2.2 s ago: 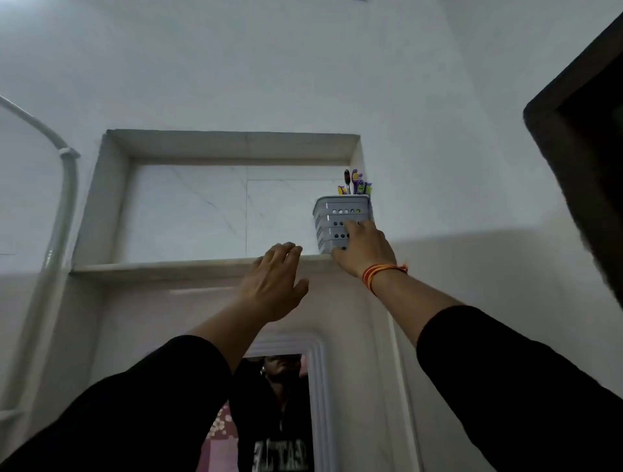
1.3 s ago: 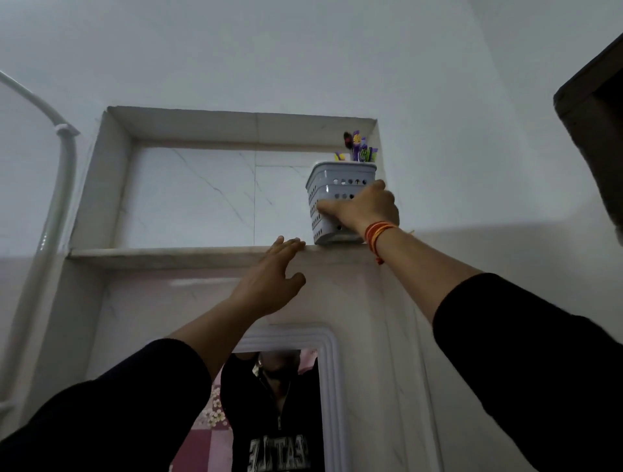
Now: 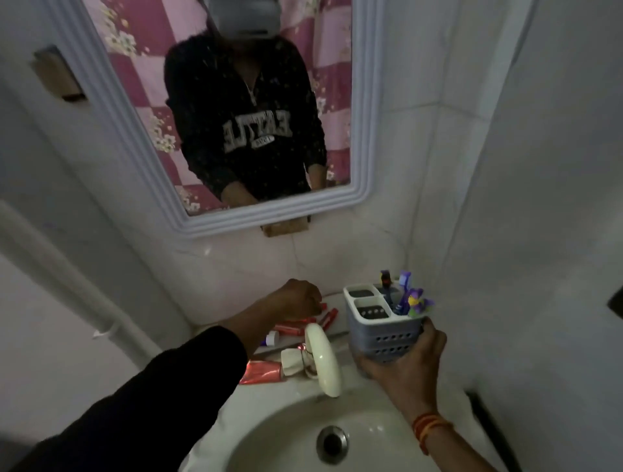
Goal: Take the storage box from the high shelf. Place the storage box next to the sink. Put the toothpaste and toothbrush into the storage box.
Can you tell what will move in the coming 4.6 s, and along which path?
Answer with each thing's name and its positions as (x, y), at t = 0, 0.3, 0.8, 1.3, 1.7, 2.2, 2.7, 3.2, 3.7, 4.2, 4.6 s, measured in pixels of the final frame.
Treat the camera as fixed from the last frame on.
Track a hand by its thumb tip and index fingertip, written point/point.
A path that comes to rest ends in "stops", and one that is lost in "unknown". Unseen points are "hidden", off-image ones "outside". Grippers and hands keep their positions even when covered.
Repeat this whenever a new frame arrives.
gray storage box with toothbrushes: (385, 323) (373, 344) (375, 344) (371, 351) (373, 343) (373, 346) (374, 347) (374, 344) (375, 343) (376, 344) (379, 346)
small red toothpaste tube: (328, 318) (329, 315) (353, 281) (386, 318) (382, 326) (386, 328) (387, 326) stops
small red toothpaste tube: hidden hidden hidden hidden hidden (335, 296) (387, 318) stops
small red toothpaste tube: (297, 322) (297, 322) (297, 322) (297, 322) (297, 322) (297, 322) (297, 322) (297, 322) (307, 315) (353, 329) (370, 361)
left hand: (320, 311)/(317, 306) (329, 323)/(315, 320) (360, 283)/(357, 282) (392, 308)/(395, 312) (332, 298)/(332, 296) (341, 297)/(344, 292) (380, 308)/(385, 299) (319, 309)/(320, 302) (303, 317)/(304, 307) (353, 318)/(349, 308) (368, 328)/(357, 332)
right hand: (357, 364)/(410, 317) (346, 389)/(396, 344) (355, 388)/(389, 343) (365, 391)/(386, 342) (364, 391)/(383, 342) (363, 389)/(382, 348) (364, 387)/(387, 340) (365, 392)/(385, 348) (362, 387)/(383, 351) (365, 390)/(385, 351) (367, 387)/(388, 348)

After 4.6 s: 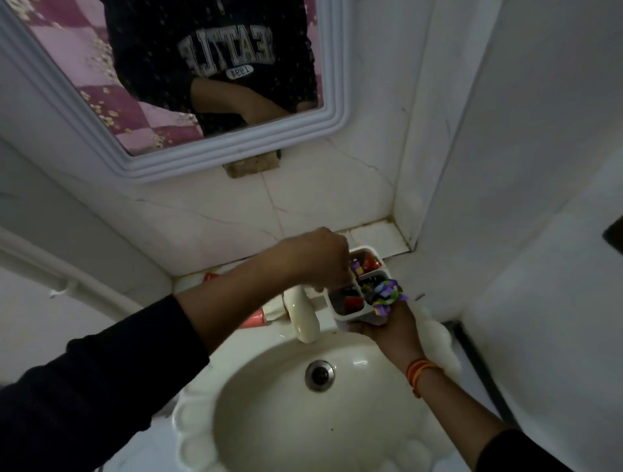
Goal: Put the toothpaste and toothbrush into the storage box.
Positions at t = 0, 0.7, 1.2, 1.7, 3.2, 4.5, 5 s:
small red toothpaste tube: (275, 269) (282, 258) (338, 283) (338, 300) stops
purple and red tube with white cap: (239, 284) (239, 284) (239, 284) (239, 284) (334, 278) (334, 273) (334, 271)
large red toothpaste tube: (251, 319) (251, 319) (251, 319) (251, 319) (251, 319) (237, 293) (316, 244)
left hand: (346, 273)/(336, 277) (284, 261)/(285, 255) (324, 272)/(332, 269) (316, 256)/(319, 258) (346, 263)/(346, 261) (233, 292)/(239, 276) (311, 238)/(317, 221)
right hand: (347, 329)/(371, 291) (345, 330)/(365, 298) (348, 323)/(369, 292) (344, 336)/(363, 295) (357, 319)/(365, 306) (344, 337)/(367, 295) (353, 335)/(367, 296)

